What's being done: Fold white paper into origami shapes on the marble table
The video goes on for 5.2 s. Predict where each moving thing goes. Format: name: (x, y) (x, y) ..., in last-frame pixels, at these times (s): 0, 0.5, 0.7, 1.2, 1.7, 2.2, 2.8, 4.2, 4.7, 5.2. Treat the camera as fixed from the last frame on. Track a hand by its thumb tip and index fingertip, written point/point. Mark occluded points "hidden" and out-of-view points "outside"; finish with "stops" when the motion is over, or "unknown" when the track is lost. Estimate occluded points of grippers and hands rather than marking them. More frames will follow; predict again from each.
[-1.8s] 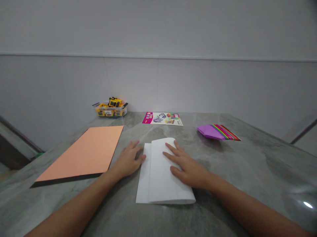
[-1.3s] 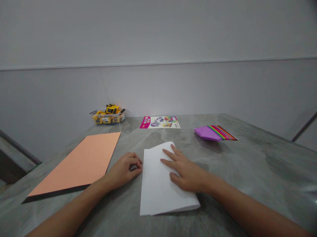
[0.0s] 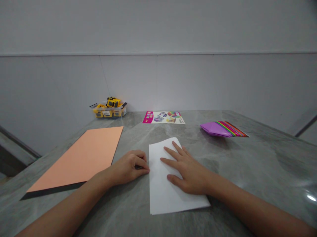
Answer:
white paper sheet: (173, 176) (174, 176) (177, 179) (177, 178) (179, 184) (180, 185) (180, 186) (180, 185) (180, 186) (183, 183)
orange paper with black backing sheet: (85, 157) (85, 157) (85, 157) (85, 157) (85, 157) (85, 157) (81, 157) (77, 159) stops
left hand: (149, 172)/(150, 175) (150, 174)/(153, 178) (152, 177)/(154, 182) (151, 178)/(155, 180) (149, 172)/(153, 170) (136, 153)/(134, 145) (111, 145)/(105, 148) (107, 148)/(108, 149) (148, 186)/(158, 181) (147, 184)/(162, 185)
right hand: (170, 180)/(161, 160) (170, 183)/(163, 162) (172, 185)/(164, 165) (172, 182)/(165, 162) (176, 188)/(166, 167) (177, 191)/(165, 169) (177, 190)/(165, 168) (177, 191)/(165, 168) (178, 189)/(166, 167) (194, 178)/(169, 167)

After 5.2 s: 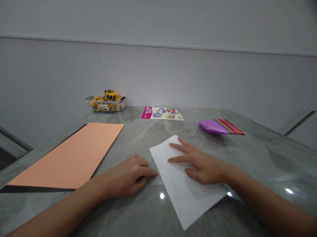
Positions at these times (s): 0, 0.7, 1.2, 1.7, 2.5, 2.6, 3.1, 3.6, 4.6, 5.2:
right hand: (193, 173)/(169, 162) (182, 173)/(166, 163) (182, 173)/(165, 163) (183, 173)/(165, 164) (173, 179)/(163, 158) (172, 183)/(163, 157) unknown

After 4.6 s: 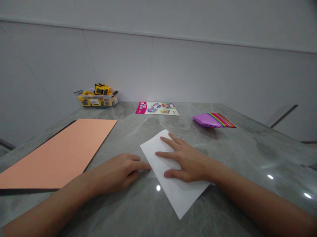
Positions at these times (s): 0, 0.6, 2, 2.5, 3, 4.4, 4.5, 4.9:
left hand: (137, 172)/(158, 170) (137, 171)/(159, 170) (180, 204)/(159, 168) (183, 208)/(164, 170) (189, 217)/(170, 171) (184, 219)/(163, 150) (184, 217)/(163, 150) (185, 210)/(164, 149)
right hand: (166, 179)/(157, 154) (166, 179)/(156, 154) (167, 180)/(157, 155) (166, 176)/(157, 150) (166, 172)/(159, 147) (190, 160)/(188, 142) (198, 165)/(192, 147) (199, 164)/(195, 145)

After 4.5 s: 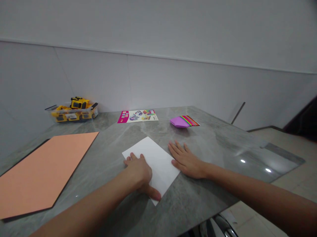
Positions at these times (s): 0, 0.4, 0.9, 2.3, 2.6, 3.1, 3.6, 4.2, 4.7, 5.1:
left hand: (160, 204)/(143, 153) (160, 199)/(144, 152) (156, 160)/(145, 144) unknown
right hand: (171, 161)/(168, 147) (172, 160)/(170, 145) (157, 178)/(163, 150) (157, 139)/(164, 130) (156, 136)/(164, 129) (159, 147)/(165, 132) (167, 174)/(170, 147) (171, 184)/(173, 183) (164, 162)/(166, 163) (160, 149)/(161, 149)

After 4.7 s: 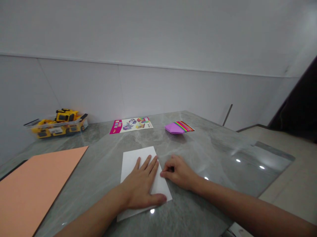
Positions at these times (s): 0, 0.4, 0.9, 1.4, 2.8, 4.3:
white paper sheet: (143, 179) (143, 179) (144, 176) (140, 171) (118, 176) (151, 180)
left hand: (166, 199)/(162, 163) (167, 202)/(159, 160) (158, 178)/(158, 158) (150, 162)/(146, 147) (106, 136)/(105, 139) (150, 166)/(139, 173)
right hand: (161, 175)/(164, 176) (157, 160)/(158, 160) (154, 146)/(153, 147) (150, 157)/(152, 162) (148, 193)/(168, 190) (153, 161)/(161, 166)

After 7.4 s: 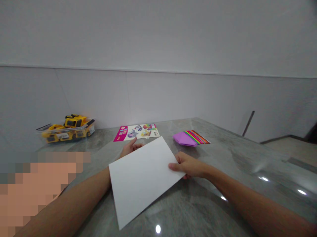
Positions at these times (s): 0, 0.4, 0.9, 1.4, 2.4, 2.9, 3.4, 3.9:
white paper sheet: (145, 176) (152, 178) (165, 193) (172, 205) (161, 214) (158, 220) stops
left hand: (143, 142)/(149, 146) (128, 175)/(125, 185) (131, 184)/(125, 196) (134, 192)/(134, 201) (133, 191)/(136, 196) (130, 190)/(139, 189) (131, 191)/(136, 197) (132, 184)/(134, 191)
right hand: (166, 166)/(176, 173) (172, 144)/(172, 152) (149, 175)/(144, 166) (141, 187)/(139, 189) (148, 181)/(142, 177) (147, 184)/(141, 180) (147, 188)/(143, 177) (148, 182)/(147, 171)

